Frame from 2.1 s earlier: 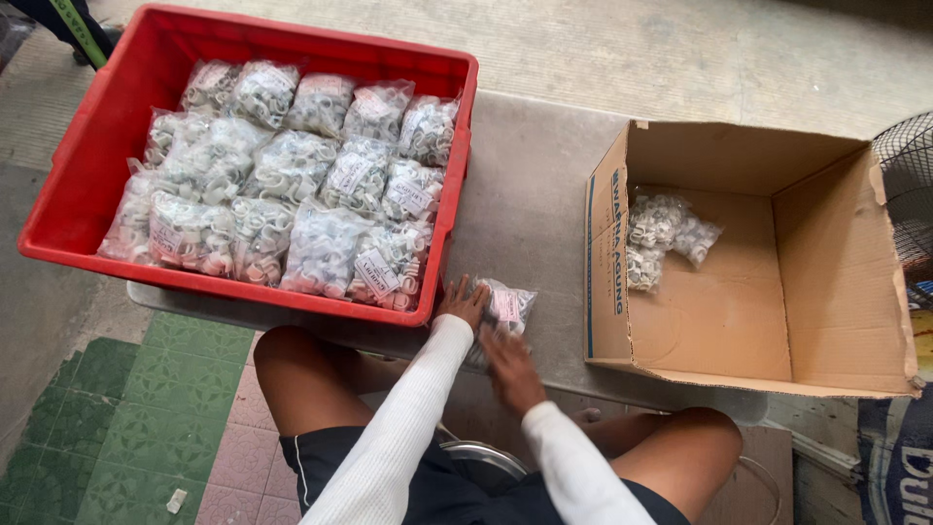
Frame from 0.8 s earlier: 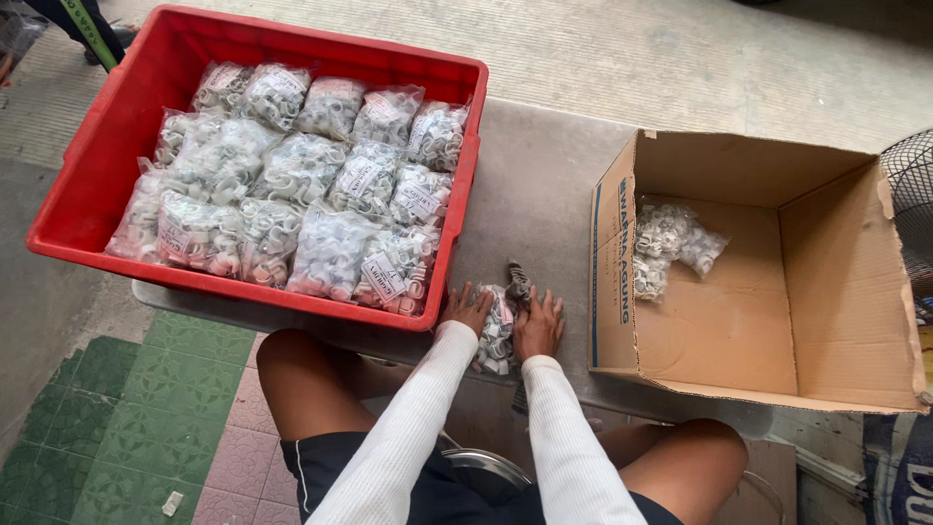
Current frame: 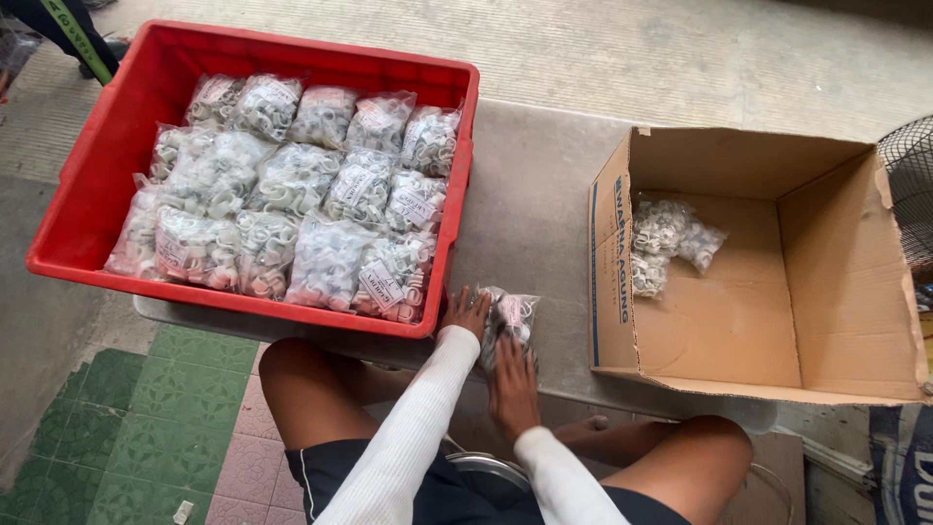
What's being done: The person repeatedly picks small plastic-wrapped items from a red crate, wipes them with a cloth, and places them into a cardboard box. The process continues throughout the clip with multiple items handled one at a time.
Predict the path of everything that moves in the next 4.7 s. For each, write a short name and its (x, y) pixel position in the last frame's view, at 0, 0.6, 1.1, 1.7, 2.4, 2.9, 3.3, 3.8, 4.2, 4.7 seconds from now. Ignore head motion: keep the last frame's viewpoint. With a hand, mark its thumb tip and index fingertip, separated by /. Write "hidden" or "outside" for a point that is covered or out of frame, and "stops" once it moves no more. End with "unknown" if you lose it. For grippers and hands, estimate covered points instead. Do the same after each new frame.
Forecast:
clear bag of white plastic clips: (506, 321) (506, 338) (515, 335) (525, 330) (510, 330) (511, 332) (513, 332) (522, 327) (517, 317) (508, 328)
gray checkered cloth: (506, 338) (536, 347) (544, 355) (514, 324) (529, 373) (542, 380) (531, 389) (552, 354) (531, 338) (538, 310)
left hand: (479, 320)/(491, 297) (494, 320)/(514, 302) (492, 325)/(506, 305) (488, 320)/(501, 302) (490, 316)/(502, 299) (493, 321)/(502, 301) (493, 313)/(501, 290) (489, 343)/(515, 307) (490, 332)/(506, 301) (490, 326)/(506, 298)
right hand: (496, 371)/(501, 338) (527, 343)/(531, 316) (539, 359)/(552, 335) (495, 368)/(489, 340) (541, 332)/(548, 308) (538, 325)/(547, 302) (536, 364)/(540, 353) (577, 317)/(590, 300) (503, 372)/(516, 332) (525, 328)/(534, 306)

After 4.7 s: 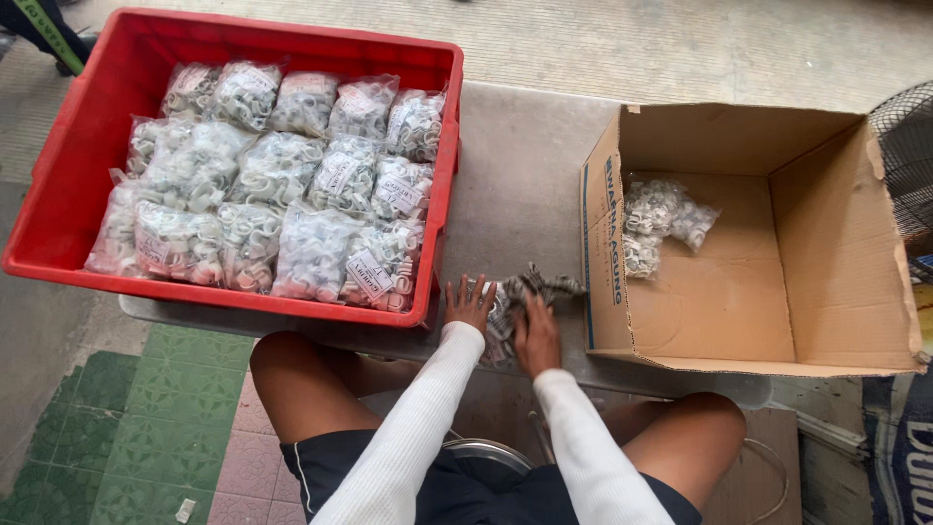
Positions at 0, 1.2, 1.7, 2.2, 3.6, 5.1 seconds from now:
clear bag of white plastic clips: (499, 315) (516, 292) (508, 311) (504, 306) (491, 305) (494, 322)
gray checkered cloth: (528, 296) (559, 330) (545, 323) (500, 335) (517, 315) (539, 295)
left hand: (480, 314)/(495, 286) (490, 260)/(481, 282) (491, 312)/(503, 281) (475, 307)/(487, 285) (471, 321)/(490, 291) (468, 303)/(484, 282)
right hand: (515, 315)/(523, 292) (556, 321)/(558, 305) (561, 304)/(563, 295) (490, 361)/(498, 342) (509, 342)/(503, 317) (520, 321)/(522, 296)

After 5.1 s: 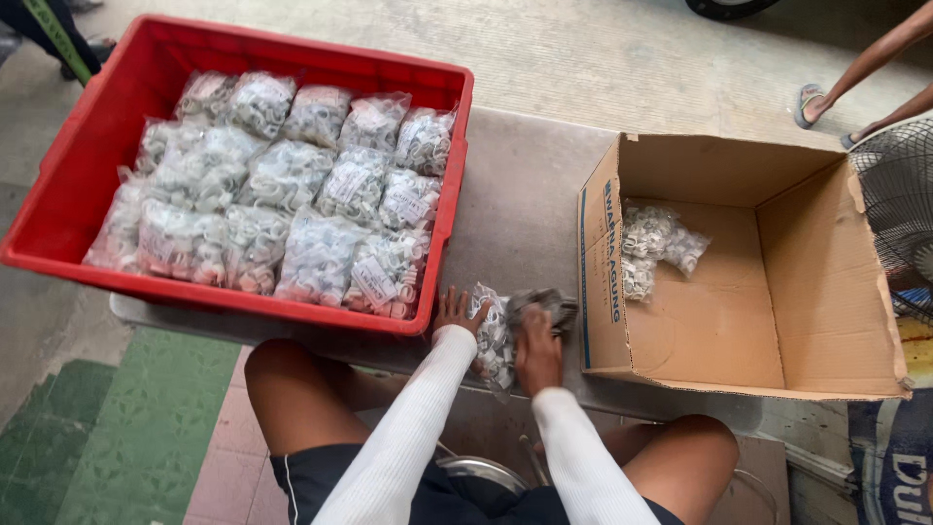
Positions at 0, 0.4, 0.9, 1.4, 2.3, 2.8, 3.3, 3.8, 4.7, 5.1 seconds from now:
clear bag of white plastic clips: (493, 338) (495, 339) (485, 324) (486, 313) (513, 332) (499, 326) (495, 335) (503, 341) stops
gray checkered cloth: (539, 311) (547, 304) (519, 313) (521, 325) (544, 361) (532, 354) (537, 325) (552, 321) (546, 321) (541, 318)
left hand: (468, 319)/(484, 298) (464, 323)/(481, 297) (470, 325)/(484, 303) (471, 327)/(487, 304) (492, 319)/(512, 297) (479, 328)/(493, 312) stops
right hand: (520, 336)/(523, 311) (526, 330)/(531, 308) (504, 348)/(498, 321) (489, 367)/(483, 346) (534, 361)/(537, 359) (502, 385)/(495, 362) (517, 353)/(511, 327) (538, 331)/(545, 313) (529, 332)/(536, 310) (524, 338)/(526, 312)

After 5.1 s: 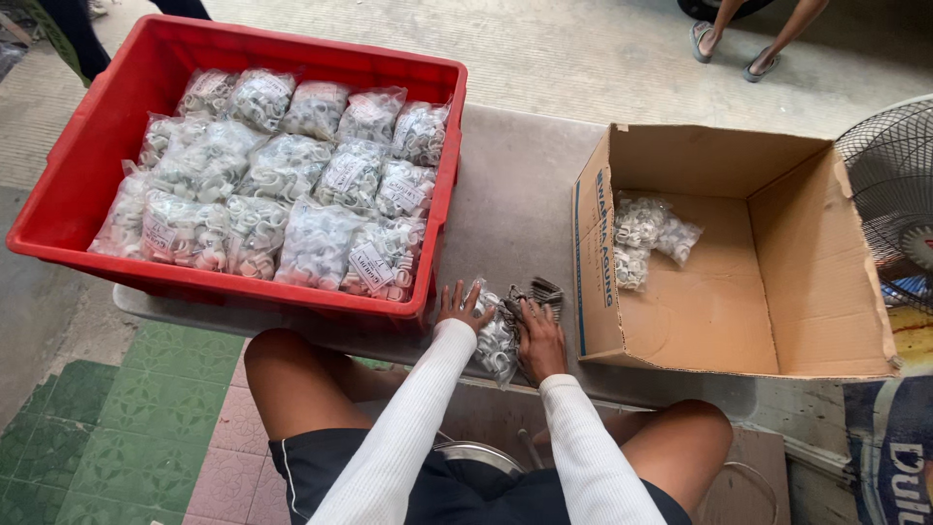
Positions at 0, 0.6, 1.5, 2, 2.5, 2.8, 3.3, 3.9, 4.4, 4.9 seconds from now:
clear bag of white plastic clips: (496, 337) (492, 317) (484, 311) (472, 304) (488, 314) (484, 331) (483, 333) (491, 328) (489, 333) (504, 324)
gray checkered cloth: (534, 306) (522, 385) (508, 310) (490, 319) (494, 331) (523, 282) (503, 286) (543, 298) (563, 300) (563, 300)
left hand: (472, 318)/(487, 306) (498, 346)/(483, 299) (460, 315)/(477, 293) (464, 313)/(476, 298) (464, 319)/(475, 299) (462, 322)/(478, 298) (461, 326)/(478, 300) (475, 331)/(480, 299) (487, 305)/(437, 277) (508, 325)/(494, 308)
right hand: (517, 326)/(519, 301) (513, 372)/(509, 355) (491, 334)/(486, 304) (473, 383)/(459, 360) (477, 375)/(464, 352) (515, 299)/(519, 277) (508, 296)/(509, 273) (537, 324)/(540, 299) (500, 317)/(507, 320) (517, 323)/(521, 309)

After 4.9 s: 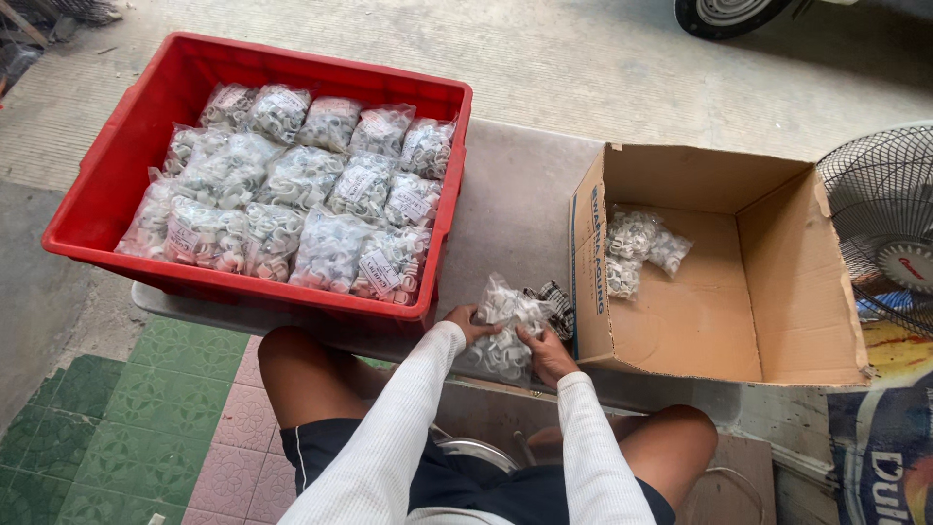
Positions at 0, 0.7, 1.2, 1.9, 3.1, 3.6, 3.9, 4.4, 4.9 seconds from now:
clear bag of white plastic clips: (501, 330) (507, 333) (507, 338) (514, 261) (266, 212) (275, 223) (281, 225) (310, 227) (267, 239)
left hand: (505, 331)/(493, 314) (508, 344)/(498, 320) (504, 339)/(493, 315) (495, 278)/(490, 240) (213, 216)/(231, 170) (231, 200)/(267, 170) (249, 217)/(276, 190) (281, 208)/(298, 193) (508, 223)/(511, 193)
right hand: (513, 329)/(517, 316) (511, 344)/(518, 321) (515, 362)/(523, 331) (521, 302)/(524, 256) (232, 253)/(252, 162) (241, 264)/(238, 189) (262, 272)/(252, 200) (289, 267)/(281, 199) (510, 225)/(517, 178)

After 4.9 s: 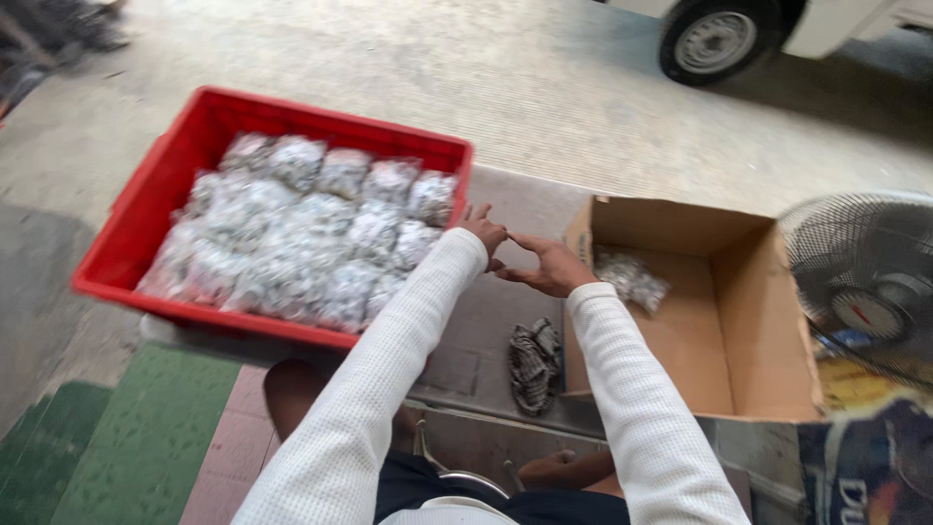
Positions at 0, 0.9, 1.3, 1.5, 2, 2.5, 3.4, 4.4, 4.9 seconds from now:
gray checkered cloth: (534, 365) (534, 365) (534, 365) (534, 365) (534, 365) (534, 365) (517, 366) (517, 338) (518, 342)
clear bag of white plastic clips: (616, 275) (616, 275) (613, 275) (621, 278) (651, 269) (543, 306) (490, 363) stops
left hand: (499, 266)/(503, 239) (615, 286)/(613, 270) (601, 286)/(604, 279) (606, 293)/(610, 292) (659, 283)/(616, 244) (554, 298)/(523, 282) (471, 390)/(476, 337) (464, 357)/(481, 331) (466, 354)/(480, 334)
right hand: (502, 276)/(508, 235) (633, 276)/(641, 287) (613, 279)/(612, 291) (615, 288)/(618, 294) (659, 291)/(678, 279) (529, 318)/(546, 298) (508, 368)/(523, 358) (505, 339)/(511, 320) (499, 349)/(509, 326)

